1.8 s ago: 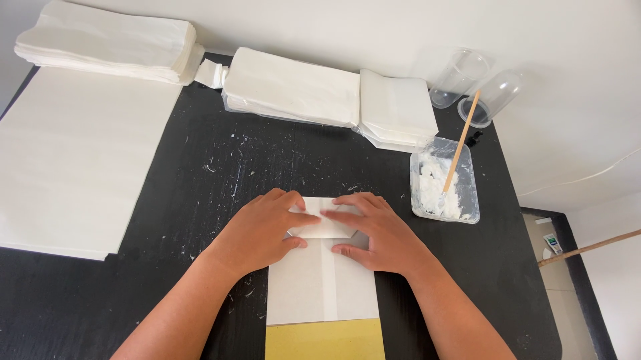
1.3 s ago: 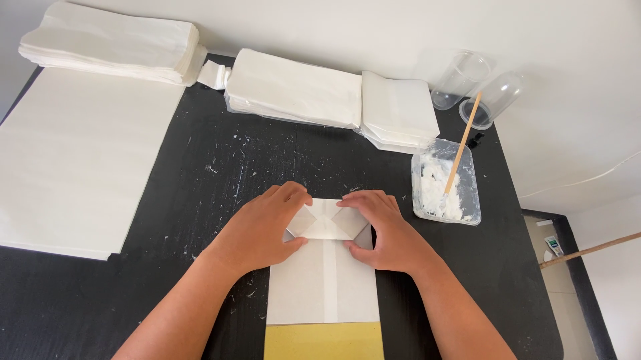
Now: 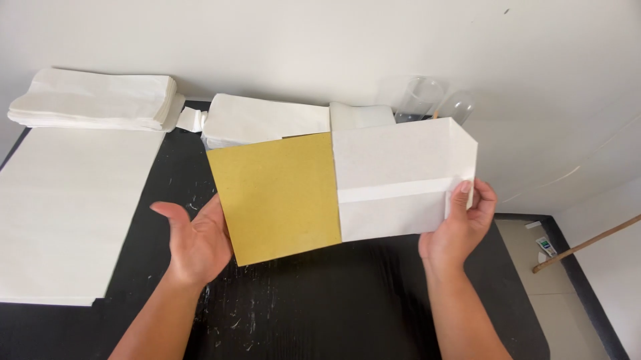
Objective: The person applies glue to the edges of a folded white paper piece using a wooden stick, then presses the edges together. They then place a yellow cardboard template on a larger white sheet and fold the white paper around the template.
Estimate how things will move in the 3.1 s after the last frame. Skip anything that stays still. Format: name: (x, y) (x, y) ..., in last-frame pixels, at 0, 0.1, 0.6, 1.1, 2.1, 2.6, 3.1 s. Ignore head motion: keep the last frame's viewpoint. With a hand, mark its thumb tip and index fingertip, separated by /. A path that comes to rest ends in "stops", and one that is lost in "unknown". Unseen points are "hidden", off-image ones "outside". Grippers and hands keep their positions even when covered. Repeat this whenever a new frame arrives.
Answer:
yellow cardboard template: (319, 194) (312, 196) (271, 181) (272, 186) (218, 125) (178, 139) (170, 141)
folded white paper bag: (403, 180) (395, 182) (356, 177) (360, 181) (466, 156) (373, 126) (366, 126)
left hand: (151, 202)/(255, 175) (257, 201)/(256, 191) (208, 180)/(205, 181) (216, 183)/(211, 185) (154, 170)/(156, 167) (147, 173)/(151, 175) (147, 172)/(153, 176)
right hand: (470, 183)/(474, 183) (460, 182)/(467, 182) (423, 185)/(416, 185) (422, 183)/(417, 192) (506, 186)/(510, 177) (412, 153)/(424, 137) (384, 138)/(399, 133)

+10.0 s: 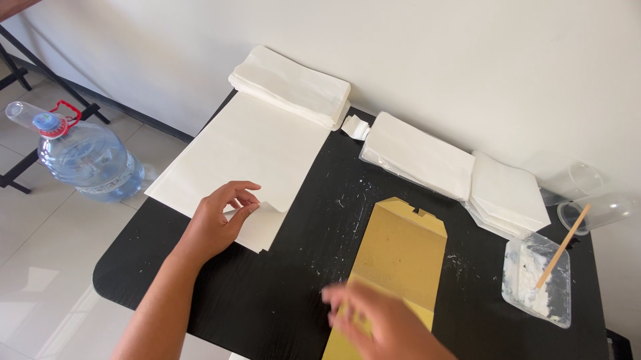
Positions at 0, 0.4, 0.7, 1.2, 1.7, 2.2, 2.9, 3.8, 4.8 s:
large white paper sheet: (245, 163) (236, 160) (234, 157) (231, 160) (232, 161) (232, 158) (231, 157) (226, 148) (212, 151)
left hand: (254, 208)/(259, 193) (249, 210)/(248, 200) (254, 214)/(256, 195) (250, 219)/(255, 199) (251, 220)/(248, 194) (248, 212)/(252, 196) (246, 213)/(246, 193) (249, 207)/(246, 185) (205, 227)/(204, 220)
right hand: (332, 323)/(324, 298) (272, 217)/(275, 204) (273, 215)/(281, 202) (272, 218)/(281, 194) (269, 219)/(274, 197) (265, 214)/(272, 189) (262, 218)/(271, 191) (297, 132)/(297, 119) (303, 116)/(301, 115)

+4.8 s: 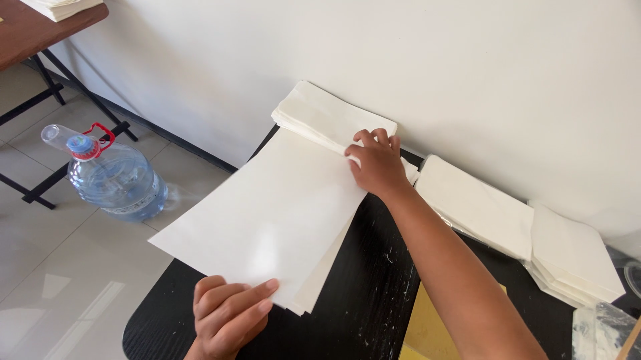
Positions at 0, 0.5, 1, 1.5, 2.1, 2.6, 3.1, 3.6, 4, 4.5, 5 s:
yellow cardboard template: (426, 335) (426, 335) (426, 335) (426, 335) (426, 335) (426, 335) outside (350, 291) (336, 290) outside outside
large white paper sheet: (272, 215) (331, 302) outside outside (521, 358) outside outside (535, 296) stops
left hand: (264, 308)/(264, 301) outside (306, 359)/outside (418, 255)/(414, 232) (401, 246)/(417, 241) (439, 266)/(462, 257) (445, 283)/(452, 261) (347, 198)/(349, 198) (325, 197)/(330, 186) (440, 261)/(438, 256) (459, 273)/(456, 274)
right hand: (352, 160)/(349, 158) (439, 248)/(430, 248) outside (639, 351)/outside (508, 339)/(521, 303) (514, 337)/(524, 303) (515, 338)/(523, 305) (513, 336)/(522, 301) (512, 333)/(525, 303) (515, 325)/(527, 301) (517, 321)/(531, 298)

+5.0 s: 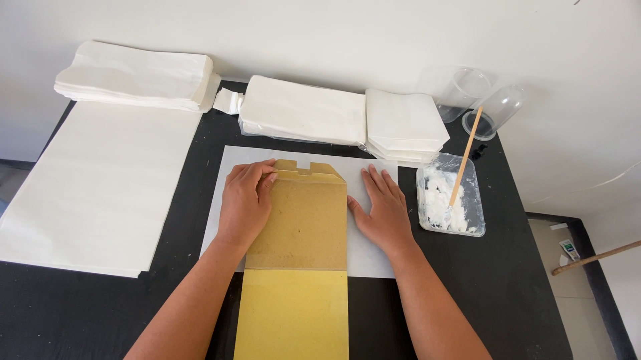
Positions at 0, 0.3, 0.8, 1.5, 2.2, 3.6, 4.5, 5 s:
yellow cardboard template: (295, 267) (298, 272) (303, 273) (305, 272) stops
left hand: (273, 173)/(275, 176) (273, 180)/(274, 184) (279, 181)/(279, 189) (282, 182)/(282, 190) (283, 182)/(284, 189) (312, 218)/(313, 199) (323, 236)/(320, 194) (324, 236)/(319, 195)
right hand: (346, 196)/(362, 172) (351, 195)/(360, 173) (344, 196)/(358, 173) (346, 196)/(358, 172) (348, 196)/(357, 172) (350, 199)/(357, 174) (358, 207)/(381, 185) (358, 205)/(385, 182)

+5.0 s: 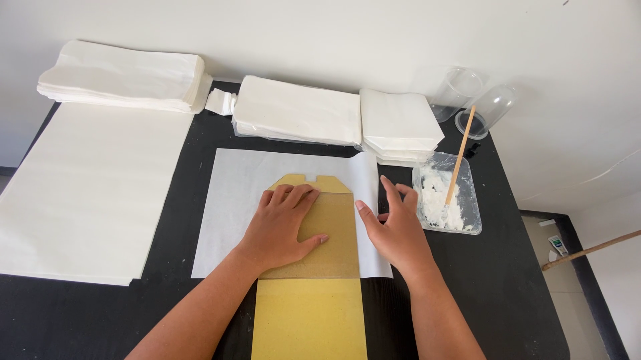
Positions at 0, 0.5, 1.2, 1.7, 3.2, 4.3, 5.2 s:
large white paper sheet: (292, 164) (290, 164) (272, 166) (259, 176) (256, 208) stops
left hand: (323, 237)/(317, 196) (324, 238)/(318, 196) (323, 237)/(314, 197) (304, 209)/(310, 187) (315, 233)/(322, 202) (363, 225)/(362, 196) (364, 219)/(360, 189)
right hand: (357, 205)/(383, 182) (351, 212)/(374, 174) (329, 219)/(325, 174) (308, 225)/(310, 198) (323, 310)/(343, 270) (331, 311)/(351, 272) (333, 312)/(352, 275)

